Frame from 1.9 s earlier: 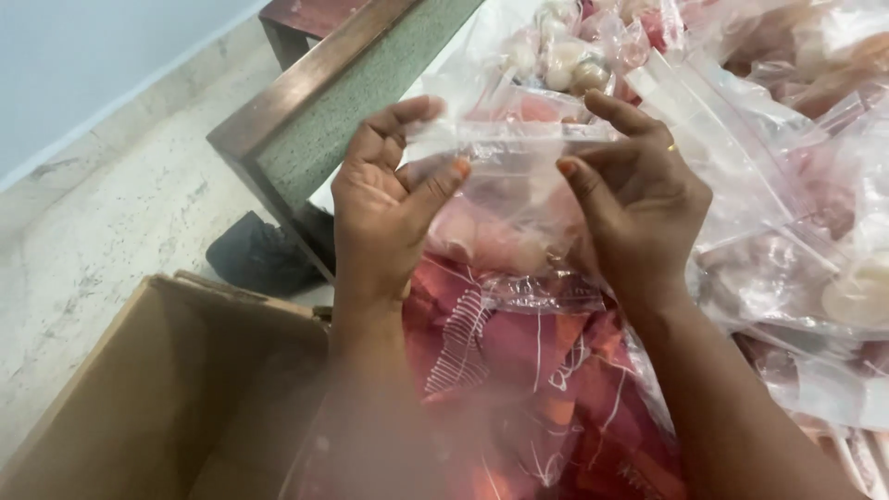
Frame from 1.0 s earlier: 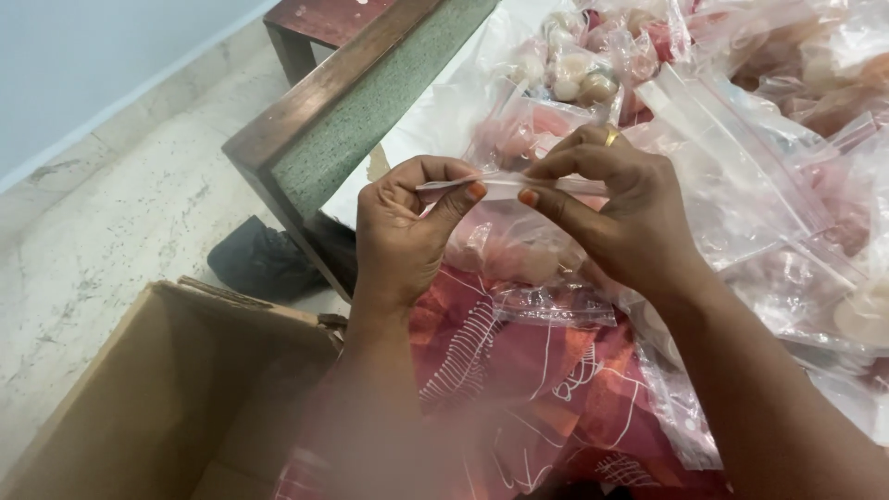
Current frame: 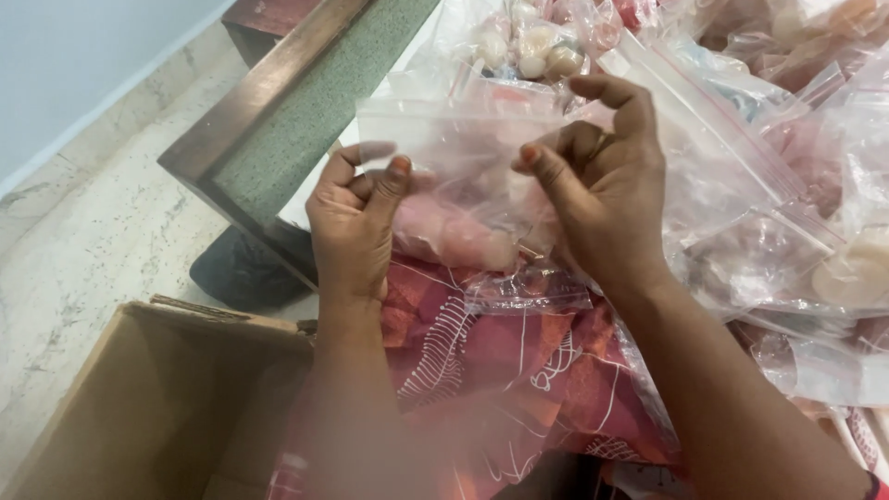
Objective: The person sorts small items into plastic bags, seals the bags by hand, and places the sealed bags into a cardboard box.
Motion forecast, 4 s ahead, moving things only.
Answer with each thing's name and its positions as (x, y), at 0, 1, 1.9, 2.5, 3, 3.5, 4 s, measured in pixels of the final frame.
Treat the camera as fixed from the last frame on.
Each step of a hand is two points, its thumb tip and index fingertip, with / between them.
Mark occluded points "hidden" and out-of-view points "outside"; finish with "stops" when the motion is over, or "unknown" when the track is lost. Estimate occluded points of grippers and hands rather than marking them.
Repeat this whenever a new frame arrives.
small clear zip bag of pink and cream pieces: (458, 192) (455, 204) (459, 199) (474, 211) (482, 210) (476, 207) (467, 203)
left hand: (404, 165)/(392, 149) (410, 187)/(369, 124) (393, 152)/(402, 165) (441, 171)/(434, 174) (441, 180)/(441, 179) (431, 174)/(437, 174) (416, 167)/(430, 167)
right hand: (525, 154)/(571, 87) (504, 173)/(501, 158) (511, 170)/(516, 148) (497, 202)/(514, 144) (536, 158)/(538, 133) (522, 174)/(527, 136) (512, 180)/(522, 136)

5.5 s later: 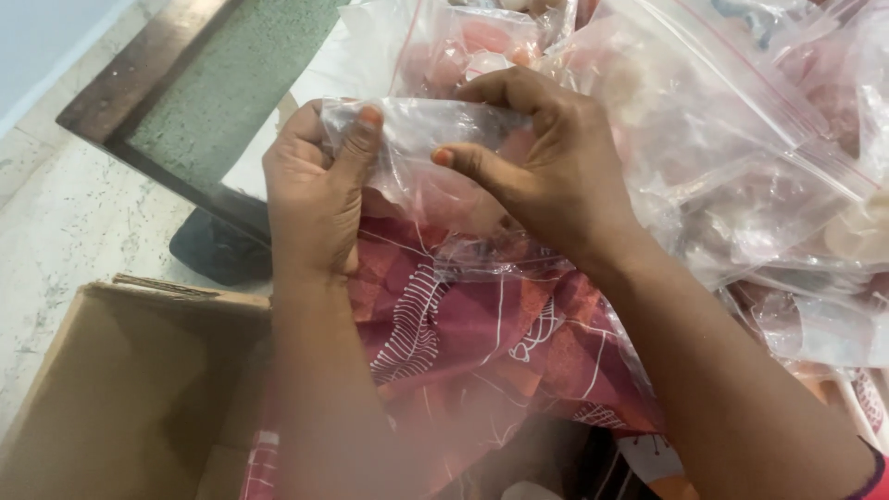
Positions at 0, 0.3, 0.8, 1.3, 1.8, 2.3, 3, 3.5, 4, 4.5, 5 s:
small clear zip bag of pink and cream pieces: (428, 167) (426, 164) (428, 153) (414, 157) (416, 151) (418, 163) (429, 149) (414, 163) (417, 172) (411, 172) (444, 134)
left hand: (372, 113)/(373, 114) (361, 101)/(377, 110) (365, 102)/(384, 103) (347, 94)/(354, 99) (344, 100)/(354, 108) (331, 95)/(347, 106) (380, 122)/(372, 88) (377, 112)/(342, 62) (355, 111)/(369, 121) (354, 113)/(344, 119) (379, 155)/(391, 78)
right hand: (447, 141)/(464, 97) (459, 119)/(467, 117) (476, 93)/(478, 108) (438, 142)/(441, 94) (480, 102)/(469, 91) (461, 127)/(457, 100) (492, 88)/(468, 64) (434, 147)/(440, 110) (444, 129)/(464, 144) (448, 122)/(468, 153) (520, 69)/(511, 106)

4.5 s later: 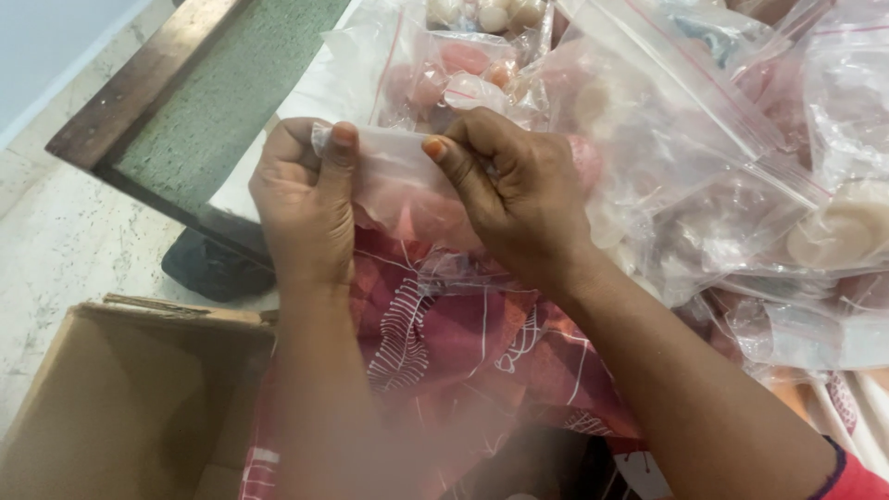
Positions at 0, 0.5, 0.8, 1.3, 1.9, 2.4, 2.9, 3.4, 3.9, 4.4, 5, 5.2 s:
small clear zip bag of pink and cream pieces: (400, 187) (430, 151) (382, 166) (144, 388) (293, 385) (292, 376) (305, 371) hidden hidden hidden hidden hidden
clear zip bag with three pink cups and a white one: hidden hidden hidden hidden hidden hidden hidden hidden (475, 136) (571, 102) (580, 101) (590, 109)
left hand: (343, 131)/(335, 136) (366, 175)/(379, 97) (335, 172)/(325, 117) (100, 390)/(124, 364) (281, 386)/(274, 371) (274, 405)/(275, 376) (300, 405)/(300, 377) (245, 388)/(248, 376) (255, 201)/(272, 154) (516, 66)/outside (564, 67)/outside (577, 74)/(569, 18)
right hand: (435, 140)/(455, 169) (503, 89)/(496, 123) (430, 148)/(443, 150) (190, 367)/(183, 346) (249, 392)/(247, 360) (252, 390)/(249, 369) (256, 393)/(250, 372) (176, 388)/(173, 375) (477, 59)/(478, 43) (668, 37)/outside (679, 63)/(697, 57) (678, 66)/(698, 59)

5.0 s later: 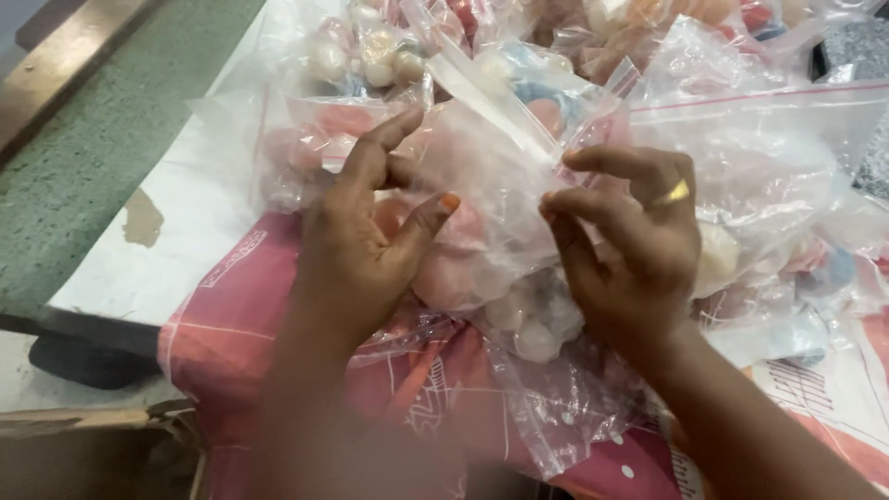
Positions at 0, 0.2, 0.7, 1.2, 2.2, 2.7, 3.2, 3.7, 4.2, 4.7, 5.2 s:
clear zip bag with three pink cups and a white one: (472, 229) (481, 238) (500, 283) (504, 286) (505, 279) (506, 281) (500, 283) (492, 294) (491, 292) (485, 288) (477, 277)
left hand: (454, 202)/(419, 116) (465, 213)/(452, 162) (469, 225)/(477, 200) (488, 221)/(487, 184) (514, 203)/(502, 185) (510, 204)/(499, 195) (503, 204)/(495, 183) (470, 213)/(459, 200) (461, 217)/(455, 197) (463, 223)/(449, 200) (459, 217)/(452, 203)
right hand: (547, 195)/(559, 194) (547, 200)/(560, 199) (553, 216)/(557, 201) (531, 226)/(547, 214) (539, 197)/(554, 184) (530, 198)/(555, 195) (518, 200)/(548, 199) (523, 208)/(545, 205) (519, 207)/(536, 208) (511, 218)/(521, 207) (510, 210)/(523, 200)

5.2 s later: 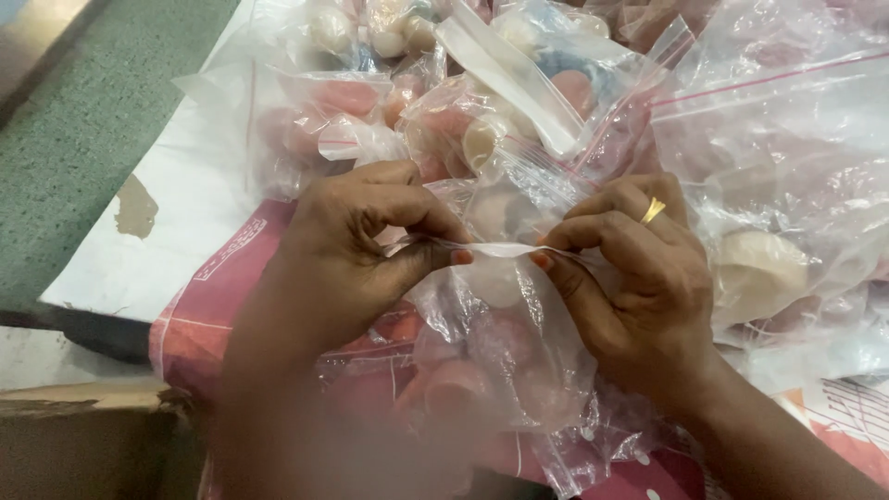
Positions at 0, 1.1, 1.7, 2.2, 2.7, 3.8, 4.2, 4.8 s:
clear zip bag with three pink cups and a white one: (493, 340) (520, 314) (531, 316) (529, 312) (537, 345) (537, 254) (543, 265) (532, 172)
left hand: (472, 264)/(463, 246) (501, 213)/(479, 204) (501, 213)/(487, 197) (493, 214)/(488, 203) (498, 247)/(495, 217) (554, 146)/(530, 116) (524, 155)/(523, 132) (527, 63)/(510, 57)
right hand: (535, 254)/(553, 244) (562, 200)/(575, 201) (567, 205)/(581, 188) (569, 198)/(581, 192) (574, 224)/(579, 211) (582, 118)/(605, 126) (583, 141)/(603, 149) (592, 61)/(622, 65)

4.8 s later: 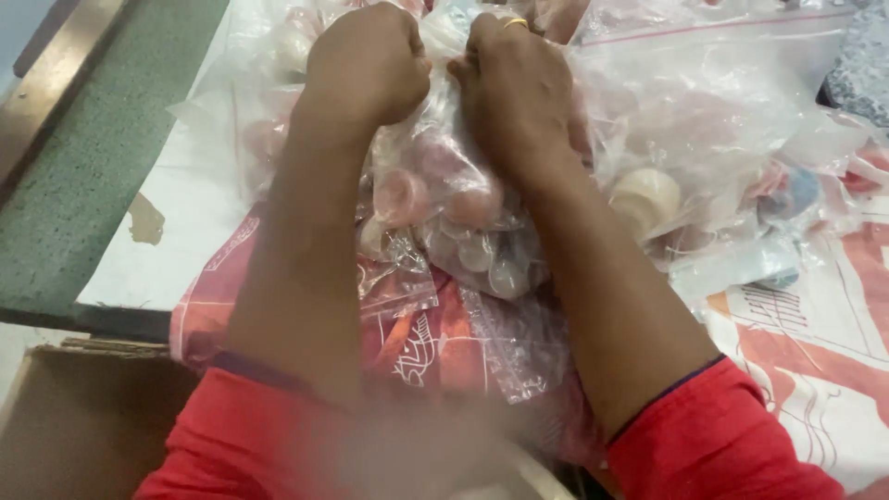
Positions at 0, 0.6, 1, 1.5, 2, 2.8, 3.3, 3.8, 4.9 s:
clear zip bag with three pink cups and a white one: (436, 150) (435, 154) (433, 149) (439, 154) (442, 149) (445, 145) (446, 147) (452, 171) (472, 194)
left hand: (420, 67)/(409, 64) (450, 52)/(421, 54) (441, 41)/(417, 40) (445, 55)/(432, 46) (433, 55)/(409, 39) (410, 59)/(406, 39) (417, 53)/(402, 33) (428, 50)/(413, 50) (477, 90)/(464, 91)
right hand: (454, 58)/(477, 59) (457, 47)/(487, 53) (465, 48)/(483, 51) (480, 55)/(497, 58) (483, 49)/(517, 70) (488, 40)/(510, 64) (491, 40)/(514, 62) (491, 109)/(507, 122) (503, 94)/(520, 109)

